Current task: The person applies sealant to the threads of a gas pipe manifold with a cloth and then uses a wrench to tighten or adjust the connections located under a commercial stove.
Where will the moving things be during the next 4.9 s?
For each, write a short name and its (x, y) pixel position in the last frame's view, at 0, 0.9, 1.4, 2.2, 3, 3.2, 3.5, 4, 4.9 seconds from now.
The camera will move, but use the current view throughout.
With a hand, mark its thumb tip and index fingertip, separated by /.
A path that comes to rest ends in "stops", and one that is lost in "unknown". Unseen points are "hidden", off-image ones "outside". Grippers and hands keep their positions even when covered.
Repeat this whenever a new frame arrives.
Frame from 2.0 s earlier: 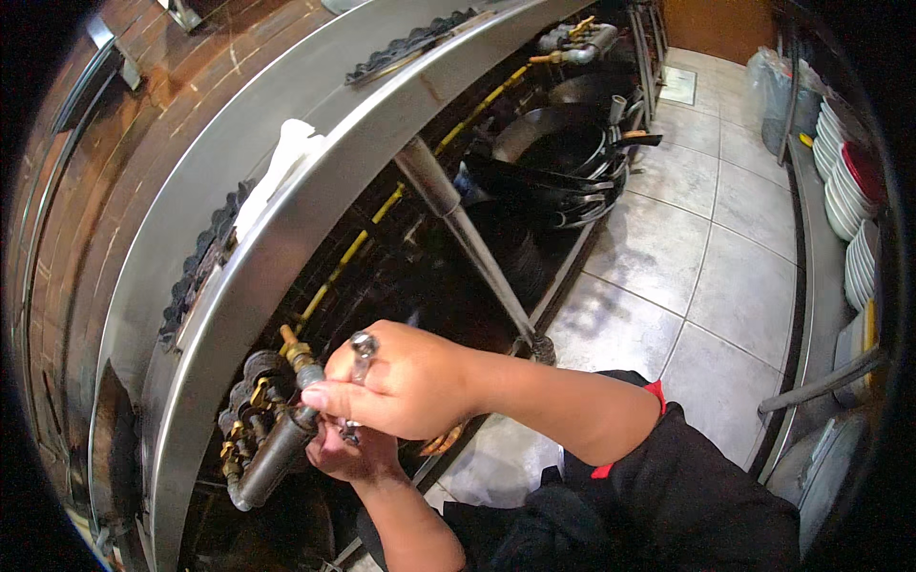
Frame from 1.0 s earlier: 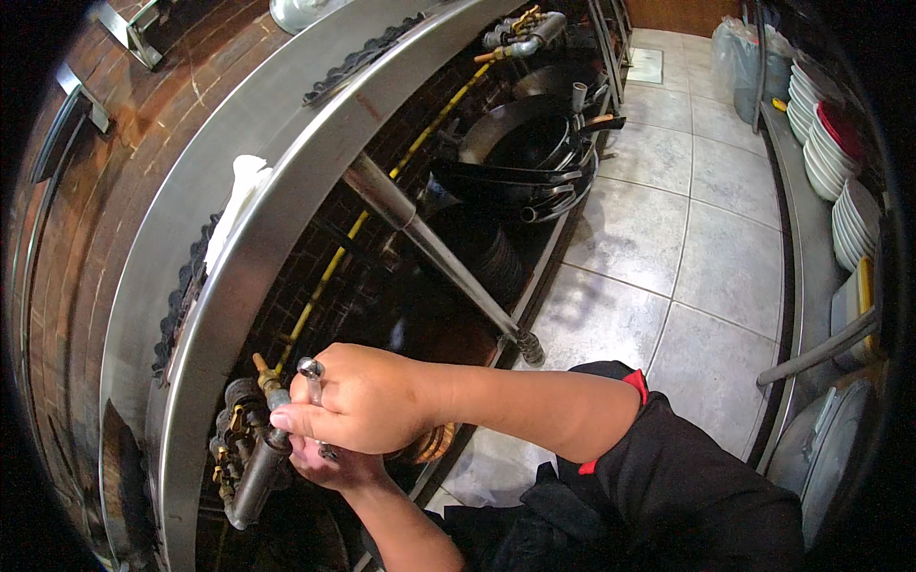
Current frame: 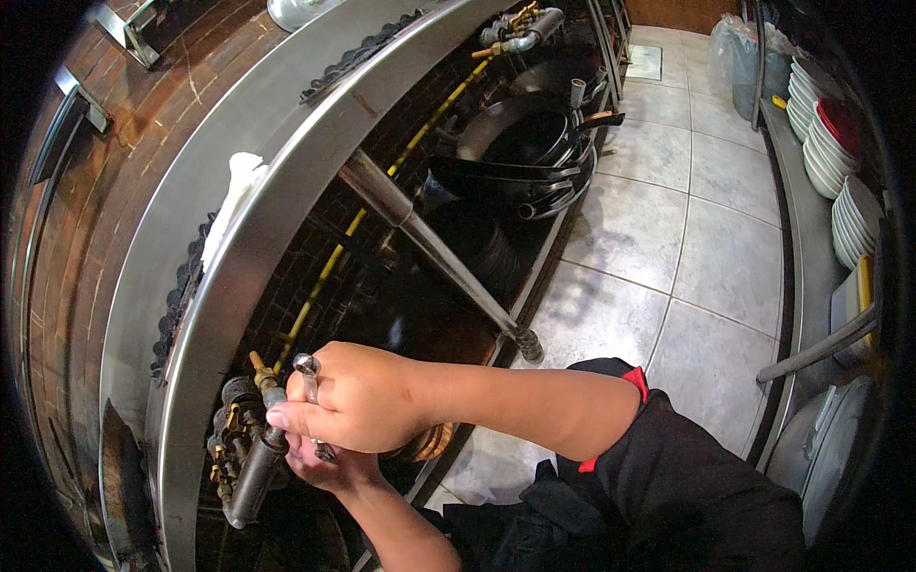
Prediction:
silver combination wrench: (313, 402) (320, 399) (335, 401) (352, 403) (365, 332) (341, 342) (333, 388) (368, 403) (485, 422)
small crumpled white tissue: hidden hidden hidden (363, 401) (380, 374) (361, 407) (350, 417) (390, 437) hidden
left hand: (323, 401)/(310, 395) (313, 402)/(313, 384) (315, 439)/(325, 426) (176, 370)/(173, 368) outside outside/(222, 553) (231, 484)/(263, 497) (273, 489)/(300, 504) (482, 444)/(462, 425)
right hand: (282, 415)/(320, 430) (283, 416)/(316, 438) (292, 415)/(329, 433) (313, 341)/(323, 379) (337, 321)/(343, 354) (310, 346)/(326, 382) (299, 354)/(318, 392) (341, 393)/(361, 416) (454, 396)/(454, 406)

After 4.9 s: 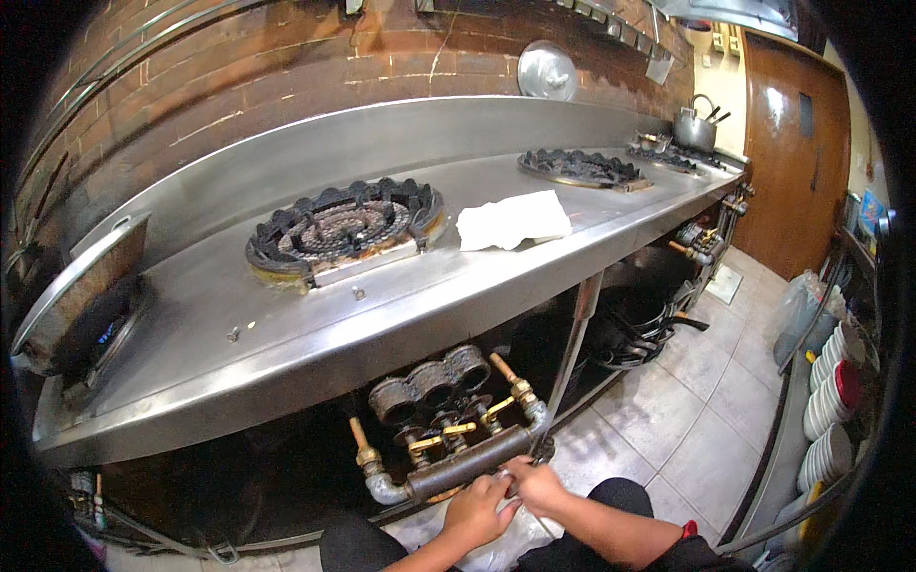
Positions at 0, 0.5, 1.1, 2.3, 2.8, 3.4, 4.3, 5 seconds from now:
silver combination wrench: (518, 490) (575, 375) (622, 214) hidden hidden hidden hidden hidden
small crumpled white tissue: hidden hidden (473, 492) (473, 513) stops
folded white cloth: (514, 220) (514, 220) (514, 220) (514, 220) (514, 220) (514, 220) (489, 228) (487, 223)
left hand: (513, 506)/(503, 484) (484, 499)/(481, 482) (481, 499)/(468, 492) (479, 519)/(470, 510) (478, 520)/(471, 510) (475, 520)/(467, 511) (474, 515)/(465, 508) (476, 513)/(468, 505)
right hand: (507, 458)/(496, 467) (537, 451)/(528, 457) (641, 203)/(620, 197) (588, 208)/(601, 205) (581, 217)/(588, 216) (577, 211)/(578, 214) (563, 232)/(578, 238) (589, 233)/(580, 231)

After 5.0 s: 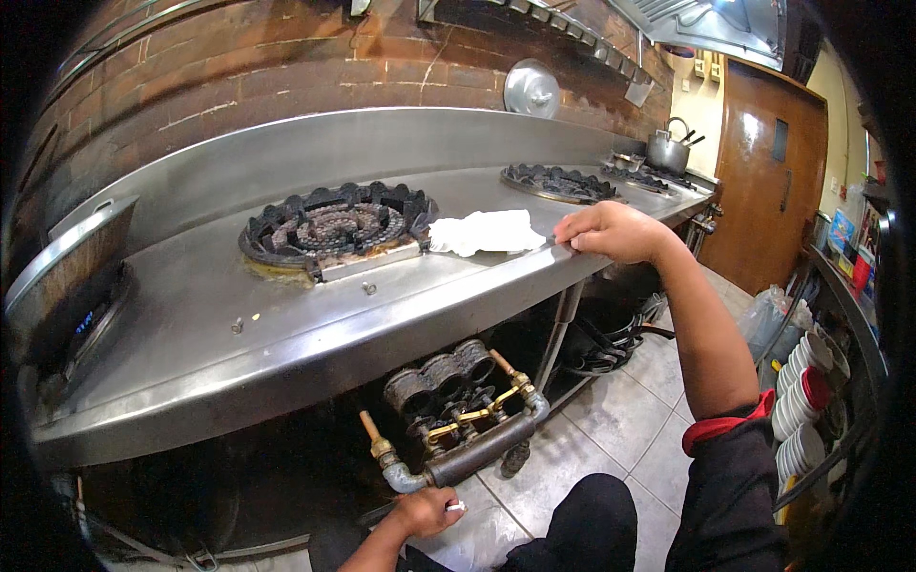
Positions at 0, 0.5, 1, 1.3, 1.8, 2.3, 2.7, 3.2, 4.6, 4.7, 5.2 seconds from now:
small crumpled white tissue: (455, 506) (443, 469) (408, 462) (454, 435) (489, 423) (504, 471) (524, 535) hidden hidden hidden hidden
brass valve lever: (504, 396) (504, 396) (504, 396) (504, 396) (504, 396) (504, 396) (504, 396) (504, 396) (463, 442) stops
thin metal needle: hidden hidden hidden (534, 395) (475, 403) hidden hidden hidden hidden hidden hidden
left hand: (461, 512)/(452, 505) (438, 484)/(438, 464) (401, 464)/(412, 453) (440, 435)/(447, 433) (484, 415)/(489, 428) (455, 485)/(441, 495) (561, 531)/(528, 547) (521, 448)/(515, 447) (475, 446)/(480, 465) stops
right hand: (576, 243)/(567, 242) (680, 173)/(661, 168) (561, 389)/(556, 384) (526, 372)/(514, 370) (498, 388)/(490, 385) (448, 369)/(438, 363) (428, 341)/(413, 351) (437, 333)/(418, 339) (419, 367)/(402, 373) stops

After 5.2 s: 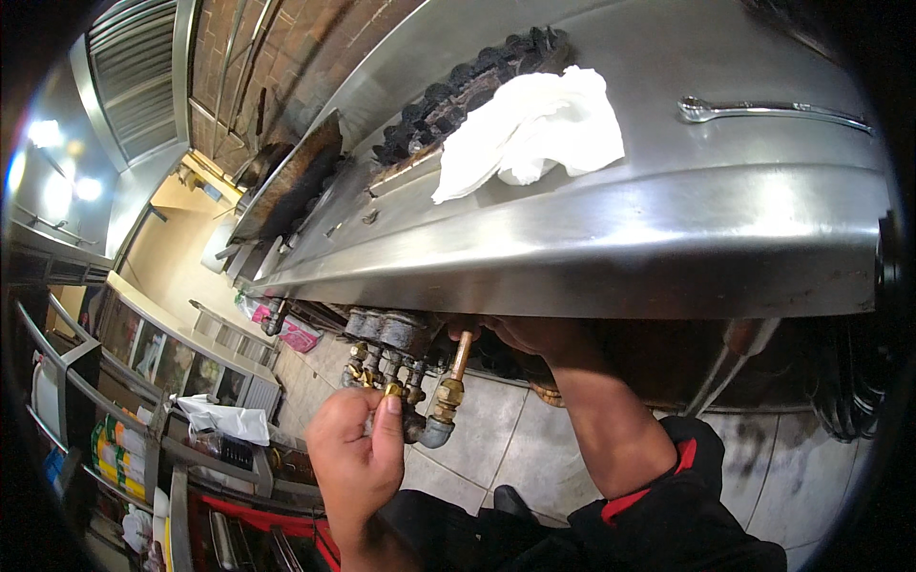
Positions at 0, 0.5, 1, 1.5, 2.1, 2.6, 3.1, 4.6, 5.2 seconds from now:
small crumpled white tissue: hidden hidden hidden hidden (361, 422) (344, 436) (349, 432) (393, 409) (389, 411)
right hand: (470, 304)/(460, 297) (463, 323)/(458, 291) (445, 335)/(443, 308) (442, 329)/(439, 309) (437, 337)/(444, 324) (438, 345)/(441, 330) (442, 339)/(441, 324) (431, 389)/(415, 370) (458, 372)/(448, 361)

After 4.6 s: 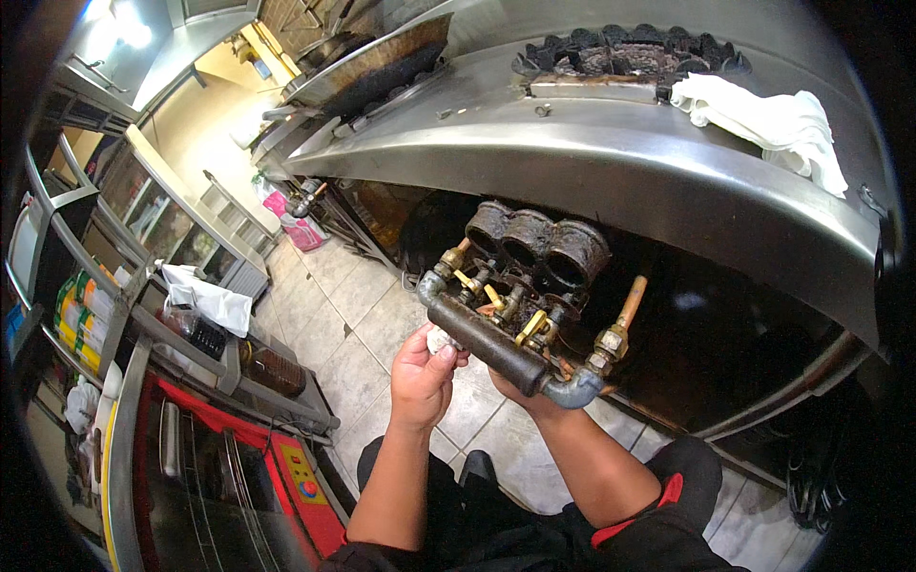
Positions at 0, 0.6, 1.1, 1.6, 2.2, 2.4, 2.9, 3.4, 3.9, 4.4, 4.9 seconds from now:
small crumpled white tissue: (441, 342) (433, 343) (406, 349) (458, 404) (459, 403) (461, 402) (463, 403) (465, 402) (465, 403) (499, 390) (510, 386)
left hand: (449, 348)/(451, 315) (436, 341)/(438, 334) (414, 348)/(408, 341) (486, 394)/(465, 379) (484, 394)/(465, 379) (488, 394)/(468, 379) (491, 392)/(470, 378) (491, 390)/(471, 378) (492, 389)/(474, 379) (506, 375)/(498, 370) (511, 385)/(502, 369)
right hand: (504, 333)/(486, 306) (512, 322)/(503, 306) (705, 233)/(661, 201) (661, 242)/(619, 216) (570, 263)/(565, 263) (568, 256)/(555, 259) (570, 262)/(560, 258) (563, 265)/(557, 262) (556, 290)/(529, 282) (595, 271)/(596, 281) (615, 258)/(600, 252)

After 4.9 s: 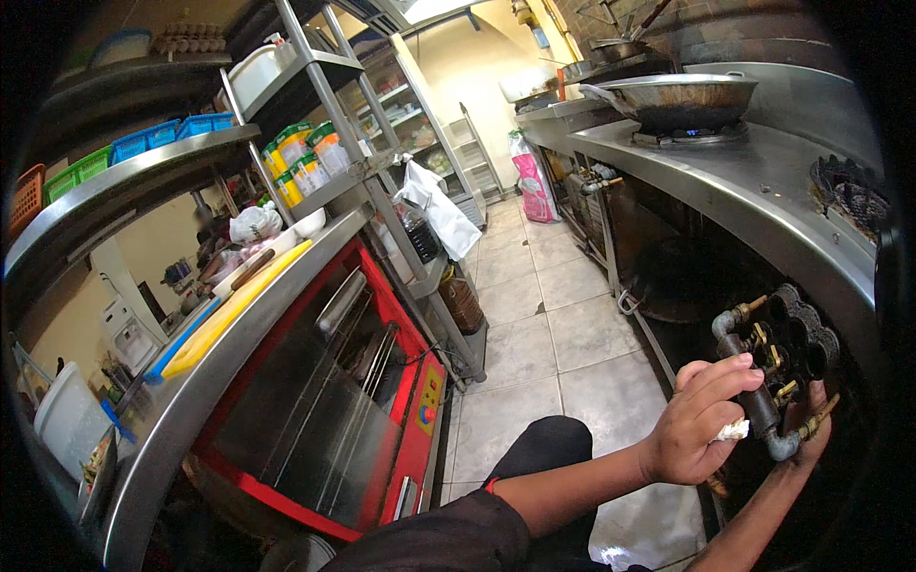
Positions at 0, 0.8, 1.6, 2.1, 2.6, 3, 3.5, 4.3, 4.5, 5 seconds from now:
small crumpled white tissue: (733, 430) (710, 430) (673, 384) (659, 374) (674, 369) (673, 369) (674, 371) (674, 370) (668, 373) (647, 365)
left hand: (733, 430)/(738, 414) (728, 426)/(721, 416) (680, 381)/(679, 371) (658, 360)/(667, 358) (674, 386)/(688, 362) (679, 383)/(679, 349) (684, 382)/(688, 367) (678, 380)/(680, 358) (670, 373)/(675, 363) (652, 363)/(655, 360)
right hand: (813, 381)/(805, 369) (787, 377)/(774, 359) (821, 371)/(818, 364) (720, 378)/(707, 365) (686, 376)/(683, 369) (687, 379)/(683, 368) (689, 376)/(677, 379) (690, 374)/(684, 371) (686, 376)/(680, 373) (743, 388)/(735, 386)

